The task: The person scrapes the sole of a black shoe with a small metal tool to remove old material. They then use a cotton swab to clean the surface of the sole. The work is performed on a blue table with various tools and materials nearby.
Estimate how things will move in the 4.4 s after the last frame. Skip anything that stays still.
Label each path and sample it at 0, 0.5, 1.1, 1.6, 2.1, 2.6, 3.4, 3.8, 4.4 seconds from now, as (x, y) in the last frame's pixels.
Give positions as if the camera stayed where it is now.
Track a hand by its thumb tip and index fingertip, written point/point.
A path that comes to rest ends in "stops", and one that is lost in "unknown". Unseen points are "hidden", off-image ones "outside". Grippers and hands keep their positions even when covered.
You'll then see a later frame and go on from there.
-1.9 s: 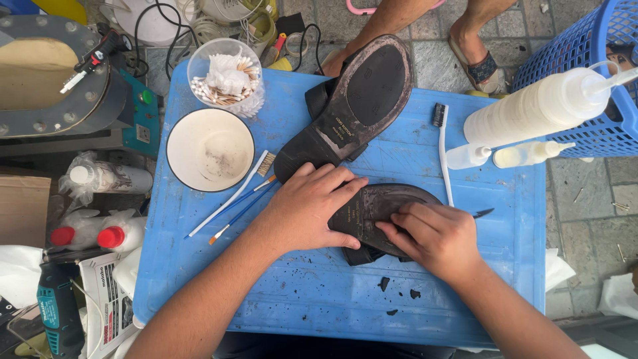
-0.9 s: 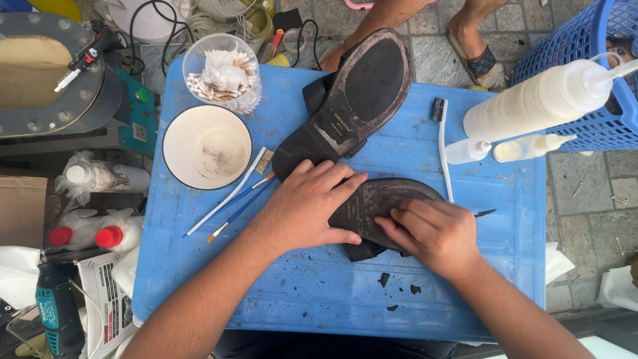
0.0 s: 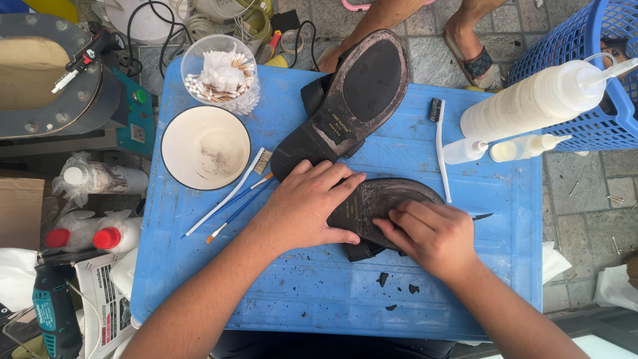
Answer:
thin metal scraping tool: (440, 220) (441, 224) (457, 210) (453, 203) (452, 205) (445, 208) stops
left hand: (354, 246)/(361, 177) (353, 248)/(362, 177) (358, 246)/(369, 187) (387, 282)/(377, 257) (399, 286)/(379, 260) (364, 250)/(370, 179) stops
right hand: (380, 223)/(396, 219) (382, 234)/(397, 228) (421, 217)/(427, 205) (417, 218)/(415, 203) (406, 219)/(409, 205) (394, 215)/(396, 204) (387, 215)/(390, 208) (387, 214)/(391, 206) (387, 205)/(393, 199)

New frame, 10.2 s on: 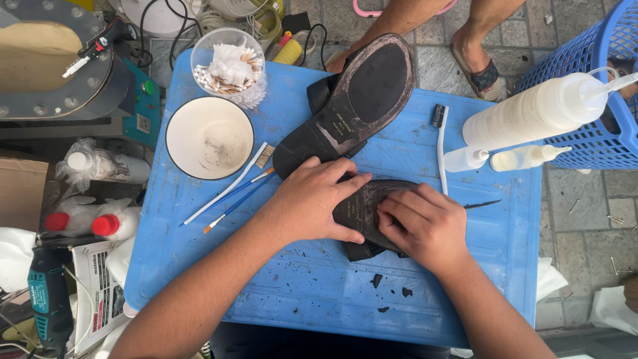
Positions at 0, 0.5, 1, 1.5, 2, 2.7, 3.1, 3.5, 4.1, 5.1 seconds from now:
thin metal scraping tool: (440, 207) (441, 208) (441, 207) (439, 212) (438, 213) (444, 211) (445, 214) (453, 218) (449, 217) (445, 219)
left hand: (359, 246)/(366, 177) (358, 245)/(366, 178) (359, 246)/(368, 177) (358, 247)/(368, 179) (359, 246)/(370, 178) (370, 255)/(379, 175) (381, 268)/(371, 175) stops
right hand: (382, 212)/(385, 206) (385, 207)/(387, 200) (384, 208)/(386, 201) (387, 222)/(388, 214) (386, 223)/(388, 216) (398, 218)/(398, 210) (406, 228)/(396, 213) (411, 235)/(395, 220) (412, 244)/(390, 222) (404, 238)/(386, 219)

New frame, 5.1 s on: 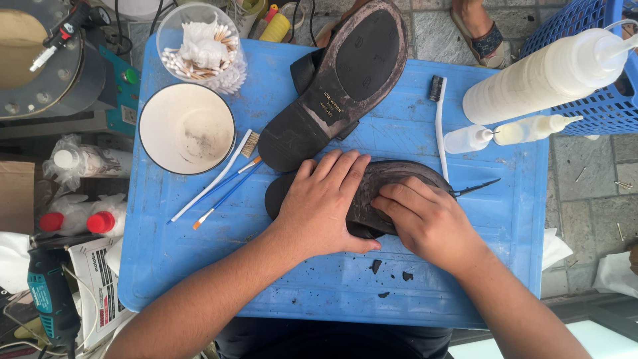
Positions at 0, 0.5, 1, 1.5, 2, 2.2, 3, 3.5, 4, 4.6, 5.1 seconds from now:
thin metal scraping tool: (439, 195) (440, 201) (452, 204) (462, 205) (454, 201) (453, 199) (449, 200) (447, 194) (453, 203) (454, 203) (452, 198)
left hand: (374, 250)/(360, 157) (374, 253)/(359, 158) (376, 202)/(362, 157) (376, 258)/(364, 154) (374, 256)/(363, 159) (374, 254)/(362, 159) (374, 258)/(367, 159) stops
right hand: (397, 219)/(376, 200) (405, 230)/(381, 209) (441, 221)/(422, 203) (405, 227)/(408, 215) (401, 221)/(398, 212) (401, 217)/(397, 210) (404, 217)/(396, 212) (399, 208)/(393, 205) (402, 222)/(399, 216) (404, 220)/(399, 216) (400, 208)/(399, 206)

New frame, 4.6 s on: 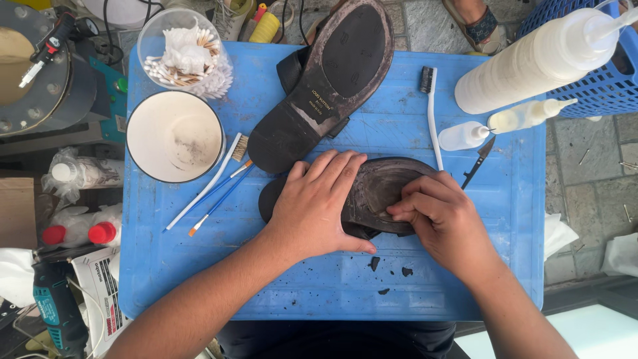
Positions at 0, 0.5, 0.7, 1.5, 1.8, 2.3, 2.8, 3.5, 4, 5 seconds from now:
thin metal scraping tool: (449, 196) (446, 191) (446, 191) (442, 186) (442, 180) (443, 185) (438, 190) (434, 202) (422, 187) (417, 190)
left hand: (371, 257)/(357, 156) (371, 256)/(356, 155) (371, 254)/(358, 155) (373, 259)/(358, 154) (378, 253)/(353, 144) (363, 223)/(368, 183) (371, 220)/(360, 196) (362, 253)/(338, 159) (370, 238)/(324, 163) (369, 241)/(328, 168)
right hand: (399, 215)/(394, 211) (394, 204)/(393, 201) (398, 204)/(396, 201) (389, 201)/(390, 197) (391, 191)/(393, 183) (409, 179)/(414, 174) (399, 175)/(409, 177) (389, 178)/(400, 179) (379, 164)/(386, 160) (364, 170)/(376, 173)

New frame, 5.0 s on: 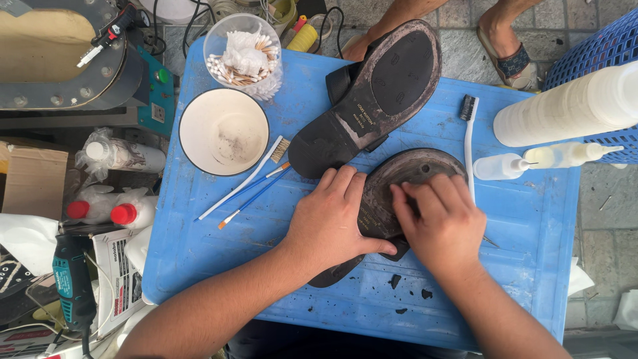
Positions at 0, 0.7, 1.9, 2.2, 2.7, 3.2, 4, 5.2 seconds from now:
thin metal scraping tool: (448, 214) (442, 220) (456, 212) (446, 213) (475, 190) (465, 191) (461, 205) (452, 191)
left hand: (392, 257)/(359, 182) (390, 257)/(363, 177) (386, 258)/(364, 180) (383, 257)/(361, 182) (388, 254)/(371, 153) (391, 213)/(388, 169) (368, 245)/(373, 167) (360, 242)/(369, 169)
right hand: (396, 188)/(408, 192) (389, 200)/(401, 203) (410, 183)/(421, 187) (401, 183)/(412, 186) (448, 169)/(457, 172) (442, 179)/(447, 176) (412, 187)/(421, 184) (399, 185)/(410, 183)

